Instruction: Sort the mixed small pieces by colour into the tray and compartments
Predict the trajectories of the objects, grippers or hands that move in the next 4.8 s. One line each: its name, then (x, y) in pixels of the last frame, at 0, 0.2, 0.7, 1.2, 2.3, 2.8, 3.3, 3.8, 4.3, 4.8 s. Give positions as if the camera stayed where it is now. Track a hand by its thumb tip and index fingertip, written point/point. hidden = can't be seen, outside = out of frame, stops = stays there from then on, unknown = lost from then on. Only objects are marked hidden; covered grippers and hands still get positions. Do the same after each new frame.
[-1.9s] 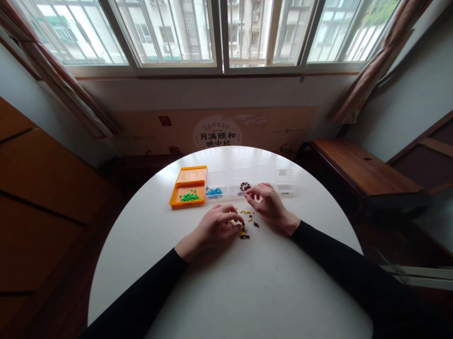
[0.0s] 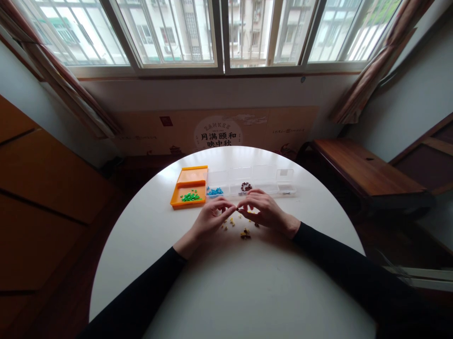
small dark brown piece: (236, 207) (237, 208) (237, 208) (237, 208) (249, 191) hidden hidden hidden hidden hidden
left hand: (236, 209)/(236, 211) (236, 211)/(237, 209) (236, 211)/(237, 209) (237, 211)/(237, 209) (244, 238)/(242, 234) (243, 232)/(242, 232) (242, 230)/(244, 231) stops
right hand: (240, 210)/(239, 210) (240, 210)/(240, 209) (240, 210)/(239, 209) (240, 210)/(240, 209) (252, 192)/(249, 190) (252, 194)/(249, 192) (251, 194)/(248, 193) (251, 194)/(248, 193) (249, 196)/(246, 196) (249, 197)/(245, 198)

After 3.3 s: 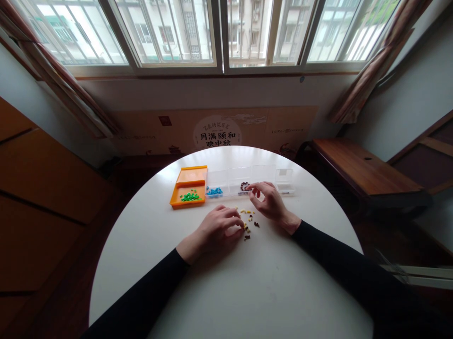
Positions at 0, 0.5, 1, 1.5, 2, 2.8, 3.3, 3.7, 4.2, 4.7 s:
small dark brown piece: hidden hidden hidden hidden (243, 226) (238, 210) stops
left hand: (241, 229)/(243, 230) (244, 230)/(244, 232) (244, 229)/(242, 230) (244, 228)/(242, 230) (244, 228)/(241, 228) (237, 212)/(234, 213) (236, 211)/(236, 209) stops
right hand: (251, 194)/(248, 192) (250, 194)/(247, 193) (248, 196)/(245, 195) (248, 197)/(244, 197) (248, 198)/(244, 198) (239, 213)/(241, 214) (239, 212)/(239, 212) stops

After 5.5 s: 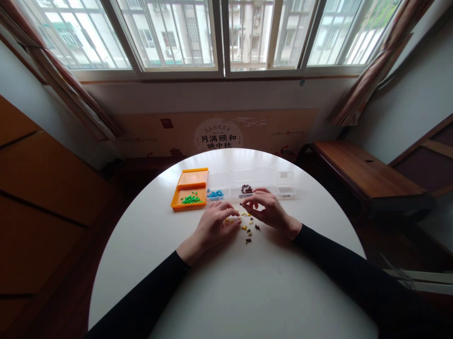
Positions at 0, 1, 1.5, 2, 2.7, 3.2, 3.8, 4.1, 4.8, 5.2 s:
small dark brown piece: (248, 240) (248, 240) (249, 237) (238, 211) (241, 210) (243, 200) (243, 201) (242, 201) hidden hidden
left hand: (239, 220)/(238, 219) (248, 246)/(246, 239) (249, 237)/(247, 239) (236, 213)/(237, 214) (236, 214)/(236, 213) (238, 216)/(238, 211) (238, 217)/(238, 212) (238, 217)/(237, 212) (240, 220)/(242, 219) (246, 232)/(252, 232)
right hand: (245, 205)/(244, 208) (247, 198)/(249, 199) (248, 200)/(249, 201) (244, 213)/(243, 214) (244, 212)/(243, 212) (248, 203)/(246, 202) (248, 203)/(245, 202) (248, 203)/(246, 203) (252, 194)/(250, 192) (252, 196)/(250, 195)

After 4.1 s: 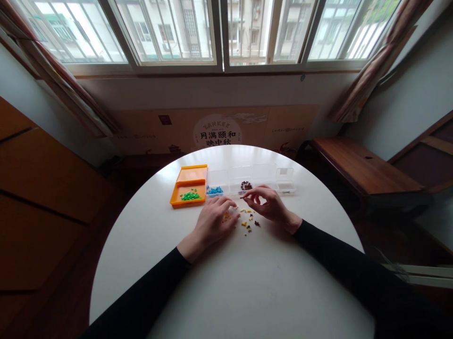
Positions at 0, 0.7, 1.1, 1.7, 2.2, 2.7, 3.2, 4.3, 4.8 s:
small dark brown piece: (248, 227) (248, 227) (249, 227) (249, 227) (238, 207) (238, 206) (242, 197) hidden hidden
left hand: (238, 213)/(237, 209) (239, 216)/(241, 215) (245, 228)/(251, 228) (246, 230)/(251, 232) (237, 208)/(238, 209) (238, 207)/(237, 210) (234, 207)/(235, 206) (245, 226)/(255, 219) (242, 221)/(245, 220)
right hand: (247, 199)/(245, 199) (251, 190)/(249, 189) (251, 192)/(249, 191) (251, 192)/(248, 192) (245, 204)/(243, 205) (241, 208)/(241, 207) (245, 199)/(244, 199) (251, 190)/(250, 191) (251, 192)/(250, 192)

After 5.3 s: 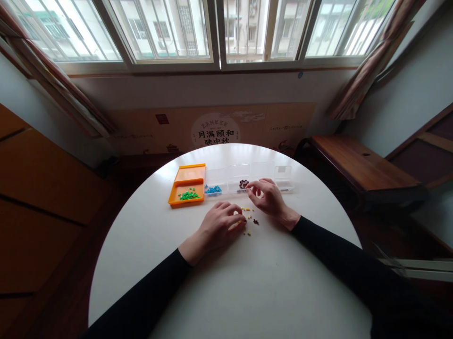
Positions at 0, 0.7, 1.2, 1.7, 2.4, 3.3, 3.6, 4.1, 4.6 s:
small dark brown piece: (245, 220) (244, 222) (236, 205) (237, 206) (242, 195) hidden hidden hidden hidden
small dark brown piece: (255, 221) (255, 221) (255, 221) (255, 221) (255, 221) (255, 221) (254, 223) (246, 220) (233, 201)
left hand: (243, 222)/(245, 223) (244, 224)/(244, 225) (236, 206)/(235, 209) (236, 206)/(235, 209) (233, 205)/(234, 208) (248, 230)/(256, 222) (247, 229)/(256, 225) (245, 223)/(245, 225) (232, 202)/(234, 203)
right hand: (249, 191)/(248, 192) (249, 191)/(248, 193) (245, 204)/(240, 204) (240, 209)/(240, 208) (245, 197)/(244, 197) (248, 187)/(250, 191) (248, 188)/(249, 191) (248, 190)/(249, 193) (245, 198)/(243, 200)

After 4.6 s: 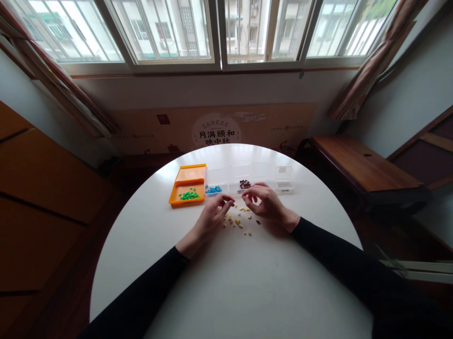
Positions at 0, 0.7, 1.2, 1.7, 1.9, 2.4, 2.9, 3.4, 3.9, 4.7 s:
small dark brown piece: (234, 202) (236, 206) (237, 203) (237, 203) (239, 198) (248, 186) hidden hidden hidden hidden
left hand: (232, 202)/(234, 203) (237, 206)/(235, 206) (237, 205)/(237, 203) (237, 205)/(236, 204) (235, 204)/(235, 203) (243, 215)/(244, 213) (252, 238)/(266, 225) (254, 242)/(267, 227) (252, 237)/(258, 220) (243, 218)/(243, 220)
right hand: (245, 198)/(243, 201) (237, 210)/(240, 208) (240, 205)/(238, 205) (240, 206)/(239, 205) (241, 199)/(240, 199) (250, 187)/(248, 187) stops

